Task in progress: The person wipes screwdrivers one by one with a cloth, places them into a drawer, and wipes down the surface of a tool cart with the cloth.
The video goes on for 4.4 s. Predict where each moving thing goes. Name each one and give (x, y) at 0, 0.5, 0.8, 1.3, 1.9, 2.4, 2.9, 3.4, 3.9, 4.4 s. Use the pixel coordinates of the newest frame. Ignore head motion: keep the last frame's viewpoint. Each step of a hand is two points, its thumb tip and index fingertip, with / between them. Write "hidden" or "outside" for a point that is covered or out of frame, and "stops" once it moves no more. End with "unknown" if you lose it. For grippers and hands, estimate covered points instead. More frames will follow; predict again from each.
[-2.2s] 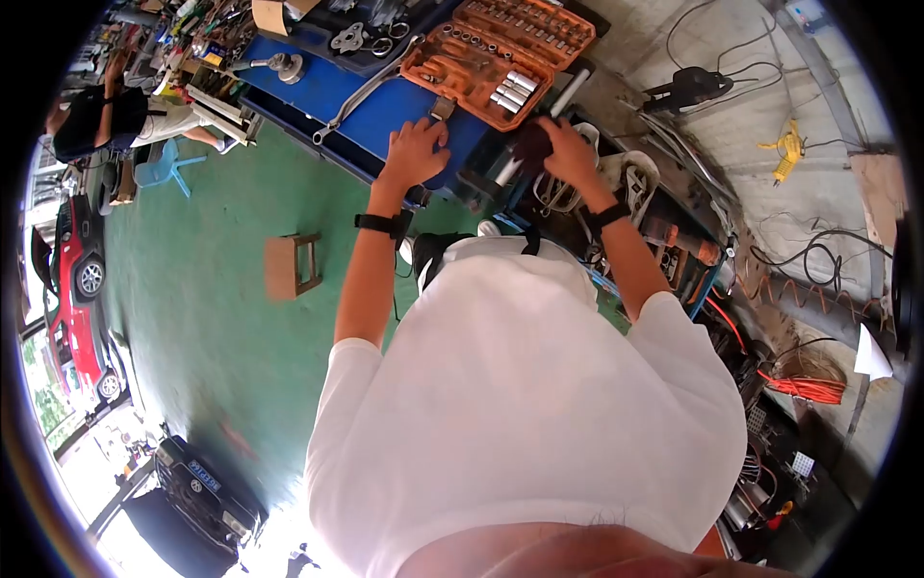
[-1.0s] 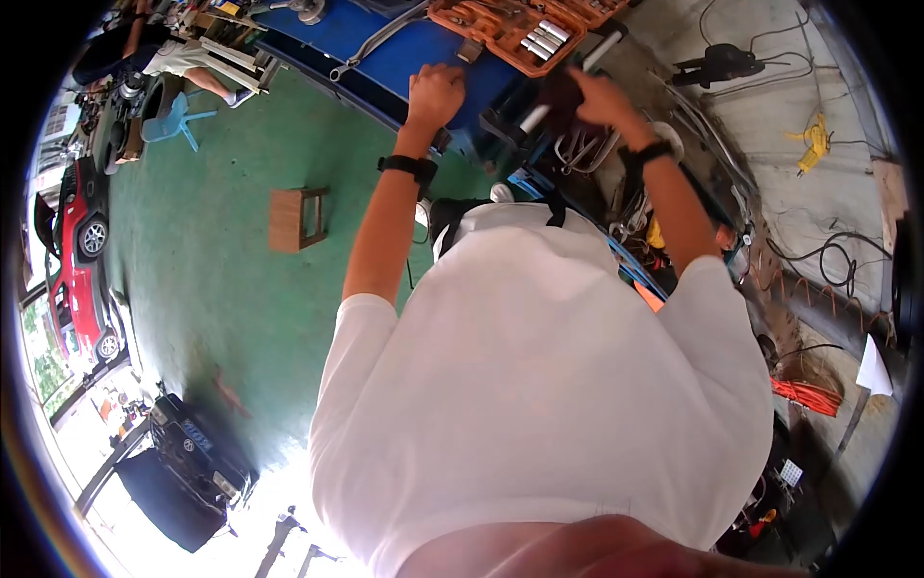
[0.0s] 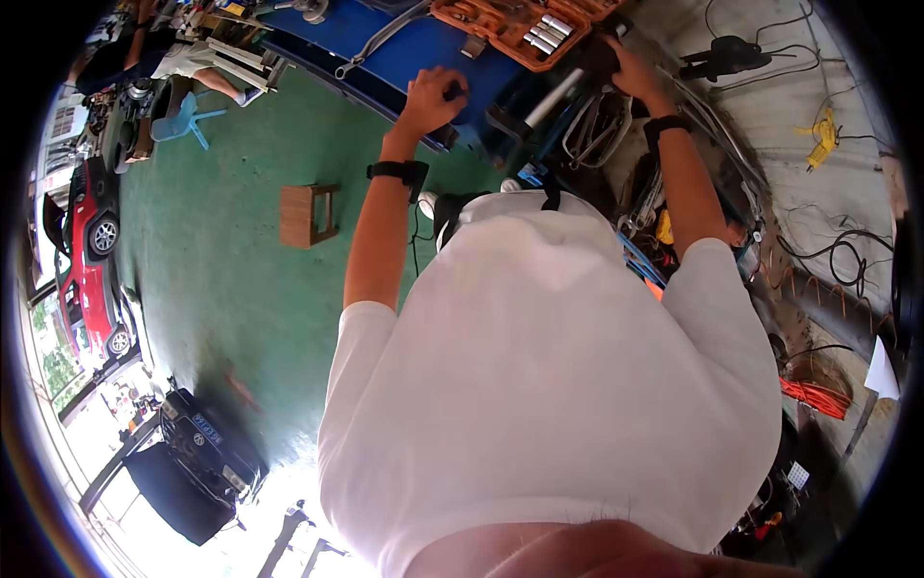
dark maroon cloth: (598, 59) (539, 131) (541, 113) (425, 100) (411, 78) (393, 79) (360, 110) (322, 74) (335, 80) (336, 86)
left hand: (463, 101)/(464, 90) (464, 98)/(461, 89) (464, 104)/(461, 81) (431, 119)/(417, 65) (399, 106)/(410, 60) (385, 102)/(395, 60) (348, 128)/(359, 88) (331, 88)/(334, 62) (336, 93)/(344, 70) (347, 110)/(344, 82)
right hand: (610, 76)/(595, 38) (566, 129)/(544, 88) (566, 124)/(555, 83) (448, 107)/(449, 80) (461, 98)/(461, 89) (454, 98)/(458, 90) (453, 83)/(457, 82) stops

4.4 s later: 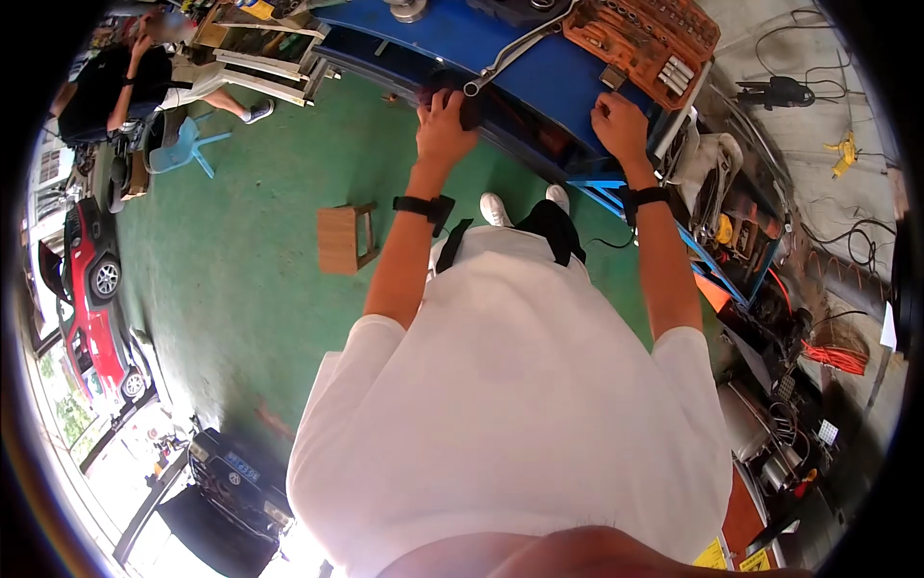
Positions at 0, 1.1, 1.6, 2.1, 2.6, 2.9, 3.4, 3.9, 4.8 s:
dark maroon cloth: (452, 98) (464, 120) (538, 177) (342, 94) (338, 47) (388, 80) (367, 65) (454, 131) (563, 166)
left hand: (467, 127)/(463, 95) (465, 137)/(473, 113) (530, 189)/(546, 164) (344, 93)/(317, 83) (347, 63)/(341, 42) (396, 94)/(389, 63) (372, 77)/(372, 55) (489, 150)/(504, 132) (556, 178)/(559, 141)
right hand: (597, 111)/(602, 113) (596, 107)/(602, 110) (593, 107)/(599, 110) (575, 103)/(598, 109) stops

